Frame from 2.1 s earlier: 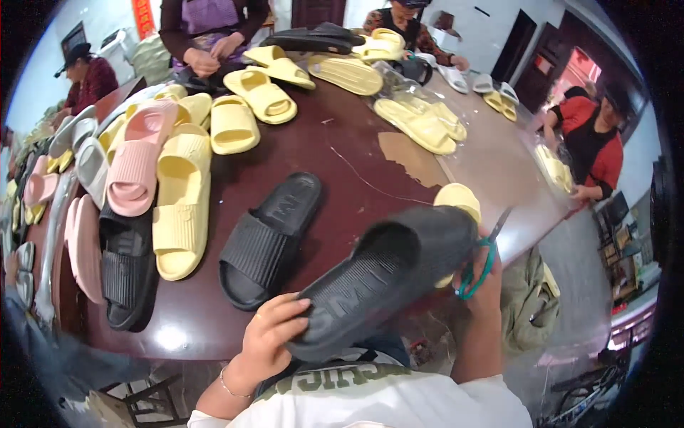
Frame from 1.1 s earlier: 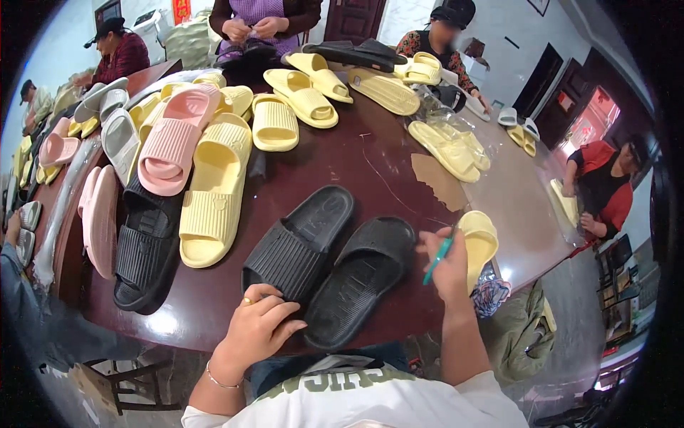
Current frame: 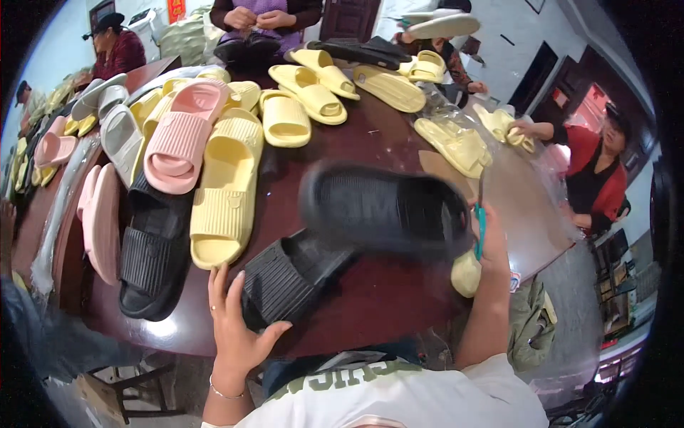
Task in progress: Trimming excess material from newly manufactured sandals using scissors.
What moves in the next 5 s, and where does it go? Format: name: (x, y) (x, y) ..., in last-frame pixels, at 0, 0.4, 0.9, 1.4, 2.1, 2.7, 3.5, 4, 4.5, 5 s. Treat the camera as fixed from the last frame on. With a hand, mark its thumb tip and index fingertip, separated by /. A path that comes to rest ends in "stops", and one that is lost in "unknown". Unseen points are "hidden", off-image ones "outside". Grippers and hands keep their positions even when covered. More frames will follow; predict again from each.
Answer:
teal-handled scissors: (480, 217) (468, 205) (395, 235) (398, 229) (419, 236) (434, 234) (400, 240) (440, 240) (444, 240) (422, 232)
black slide sandal: (387, 211) (394, 250) (354, 276) (347, 275) (363, 276) (289, 224) (111, 156) stops
black slide sandal: (294, 276) (320, 294) (318, 300) (317, 298) (317, 298) (233, 273) (111, 197) stops
light grey slide sandal: hidden hidden (435, 145) (435, 145) (435, 145) (435, 145) (435, 145) (462, 180) (442, 155) (372, 238)
light grey slide sandal: hidden hidden (455, 133) (455, 133) (455, 133) (455, 133) (455, 133) (477, 168) (449, 124) (372, 176)
left hand: (282, 319)/(244, 288) (283, 332)/(265, 287) (299, 345)/(281, 292) (298, 344)/(276, 289) (301, 346)/(286, 294) (244, 317)/(206, 293) (135, 228)/(130, 207) (410, 197)/(420, 174) (417, 170)/(402, 145) (309, 231)/(320, 221)
right hand: (459, 221)/(464, 207) (453, 218)/(457, 192) (382, 249)/(387, 230) (382, 231)/(388, 224) (401, 232)/(405, 223) (427, 226)/(417, 222) (385, 247)/(385, 232) (429, 233)/(425, 219) (432, 234)/(430, 219) (392, 244)/(410, 215)

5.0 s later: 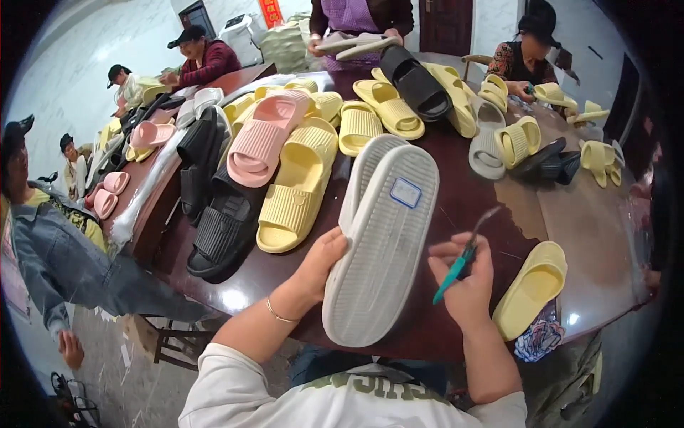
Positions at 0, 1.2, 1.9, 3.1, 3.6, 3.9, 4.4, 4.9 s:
teal-handled scissors: (465, 257) (429, 233) (565, 338) (416, 296) (489, 311) (475, 304) (400, 284) (384, 289)
light grey slide sandal: (382, 246) (361, 269) (369, 263) (342, 223) (400, 246) (439, 233) (425, 241) (425, 241)
light grey slide sandal: (361, 187) (360, 211) (377, 195) (267, 175) (264, 180) (291, 190) (332, 202) (340, 208)
blue-bordered white sticker: (405, 193) (402, 223) hidden hidden hidden hidden hidden hidden
blue-bordered white sticker: hidden hidden hidden hidden (321, 232) (347, 229) (379, 257) (380, 263)
left hand: (346, 232)/(368, 227) (354, 248)/(374, 263) (313, 228)/(354, 225) (271, 226)/(309, 216) (258, 197)/(277, 183) (270, 208)/(290, 188) (309, 229)/(342, 212) (327, 235)/(348, 218)
right hand: (433, 262)/(456, 237) (425, 230)/(429, 217) (565, 345)/(577, 325) (384, 313)/(403, 288) (459, 315)/(479, 292) (472, 298)/(476, 288) (390, 285)/(400, 269) (391, 287)/(390, 274)

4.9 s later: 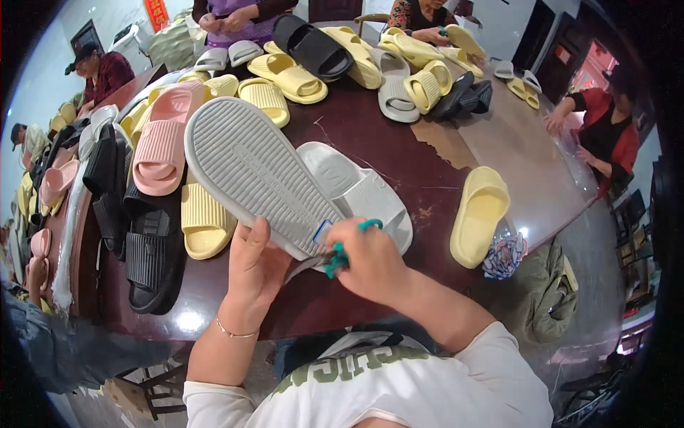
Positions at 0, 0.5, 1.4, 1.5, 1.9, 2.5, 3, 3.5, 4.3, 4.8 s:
teal-handled scissors: (336, 257) (546, 247) (428, 240) (421, 228) (433, 212) (436, 184) (452, 192) (411, 222) (402, 241) (405, 202)
light grey slide sandal: (358, 196) (358, 196) (364, 196) (358, 199) (403, 209) (364, 147) (370, 137) (349, 208) (326, 226) (344, 214)
light grey slide sandal: (265, 180) (261, 181) (239, 160) (234, 157) (330, 169) (297, 219) (296, 190) (299, 239) (281, 257) (301, 252)
left hand: (258, 219)/(273, 194) (227, 216)/(245, 195) (267, 206)/(261, 184) (266, 207)/(253, 180) (297, 230)/(268, 189) (264, 216)/(260, 200) (252, 206)/(256, 170) (269, 236)/(261, 212) (246, 273)/(236, 230) (282, 281)/(265, 236)
right hand: (341, 252)/(336, 239) (522, 233)/(542, 220) (413, 229)/(414, 217) (416, 213)/(408, 207) (430, 202)/(427, 188) (416, 182)/(431, 171) (426, 188)/(448, 175) (389, 227)/(404, 207) (384, 242)/(389, 224) (396, 210)/(406, 189)

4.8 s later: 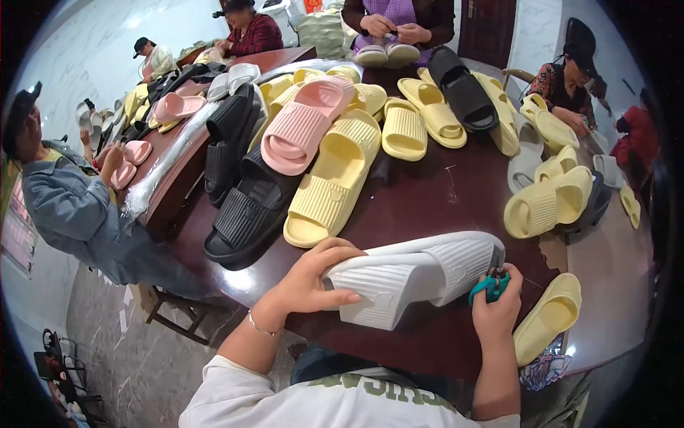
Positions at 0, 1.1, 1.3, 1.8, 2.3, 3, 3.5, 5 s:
teal-handled scissors: (493, 280) (473, 301) (468, 298) (443, 298) (477, 292) (513, 279) (494, 288) (566, 380)
light grey slide sandal: (438, 267) (236, 123) (253, 119) (254, 106) stops
light grey slide sandal: (385, 282) (222, 155) (235, 142) (232, 127) stops
yellow slide sandal: (543, 211) (543, 211) (543, 211) (543, 211) (553, 214) (441, 275) (419, 282) (431, 285)
yellow slide sandal: (556, 195) (556, 195) (556, 195) (556, 195) (558, 193) (468, 302) hidden (496, 259)
left hand: (358, 302)/(362, 255) (187, 159)/(204, 155) (204, 136)/(208, 138) (284, 127)/(285, 101) (503, 215)/(499, 202) (313, 282)/(315, 248) (331, 297)/(324, 256) (338, 290)/(301, 242)
right hand: (482, 283)/(499, 268) (462, 290)/(476, 279) (457, 294)/(469, 281) (430, 309)/(442, 282) (462, 290)/(485, 270) (497, 271)/(516, 255) (469, 288)/(491, 268) (564, 375)/(584, 364)

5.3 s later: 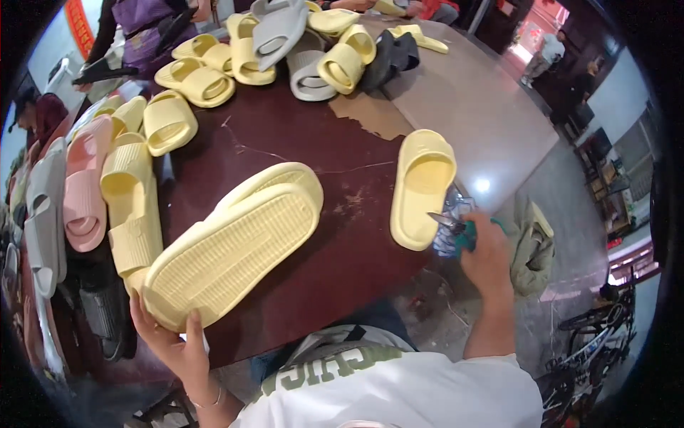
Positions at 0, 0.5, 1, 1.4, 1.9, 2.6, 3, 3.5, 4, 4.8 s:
teal-handled scissors: (462, 230) (369, 208) (458, 184) (379, 235) (353, 235) (312, 221) (347, 199) (501, 220) (457, 228) (441, 216)
yellow slide sandal: (230, 257) (253, 286) (208, 269) (225, 238) stops
yellow slide sandal: (273, 182) (294, 233) (333, 141) (248, 214) (233, 284) (273, 269) (282, 269) (280, 271) (278, 266) (300, 175)
blue-bordered white sticker: hidden hidden (281, 122) (216, 173) (253, 200) (292, 200) (308, 202) hidden hidden hidden
left hand: (191, 311)/(141, 289) (194, 318)/(179, 306) (169, 321)/(158, 319) (247, 321)/(200, 284) (266, 341)/(219, 279) (293, 344)/(269, 277) (290, 340)/(266, 277) (265, 335)/(241, 273) (268, 328)/(236, 267) (247, 294)/(224, 254)
right hand: (470, 245)/(468, 219) (356, 223)/(367, 193) (424, 184)/(447, 163) (351, 239)/(363, 217) (315, 248)/(336, 219) (303, 221)/(314, 200) (317, 208)/(338, 182) (487, 210)/(506, 195) (467, 243)/(466, 219) (404, 217)/(425, 193)

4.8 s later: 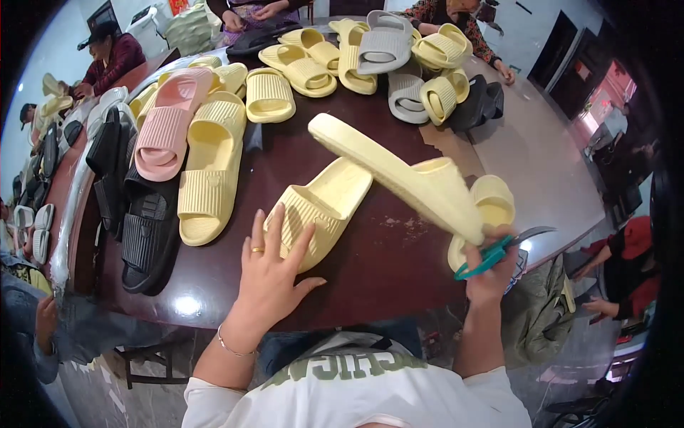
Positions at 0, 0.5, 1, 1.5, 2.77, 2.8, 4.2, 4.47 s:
teal-handled scissors: (496, 253) (489, 242) (425, 276) (409, 269) (387, 243) (389, 239) (463, 215) (438, 225)
yellow slide sandal: (318, 212) (294, 232) (289, 257) (278, 261) (119, 149) stops
yellow slide sandal: (401, 180) (398, 205) (347, 244) (329, 248) (120, 111) stops
nested pair of grey sandals: (385, 43) (385, 43) (385, 43) (385, 43) (385, 43) (385, 43) (385, 43) (339, 203)
left hand: (305, 272)/(303, 228) (270, 287)/(266, 248) (277, 303)/(257, 236) (267, 278)/(244, 230) (149, 153)/(131, 132) (179, 150)/(163, 122) (233, 276)/(215, 276) (289, 271)/(285, 231)
right hand: (465, 245)/(488, 229) (472, 227)/(490, 220) (413, 265)/(416, 256) (393, 264)/(397, 253) (366, 253)/(380, 217) (368, 251)/(381, 217) (448, 207)/(456, 199) (419, 216)/(438, 201)

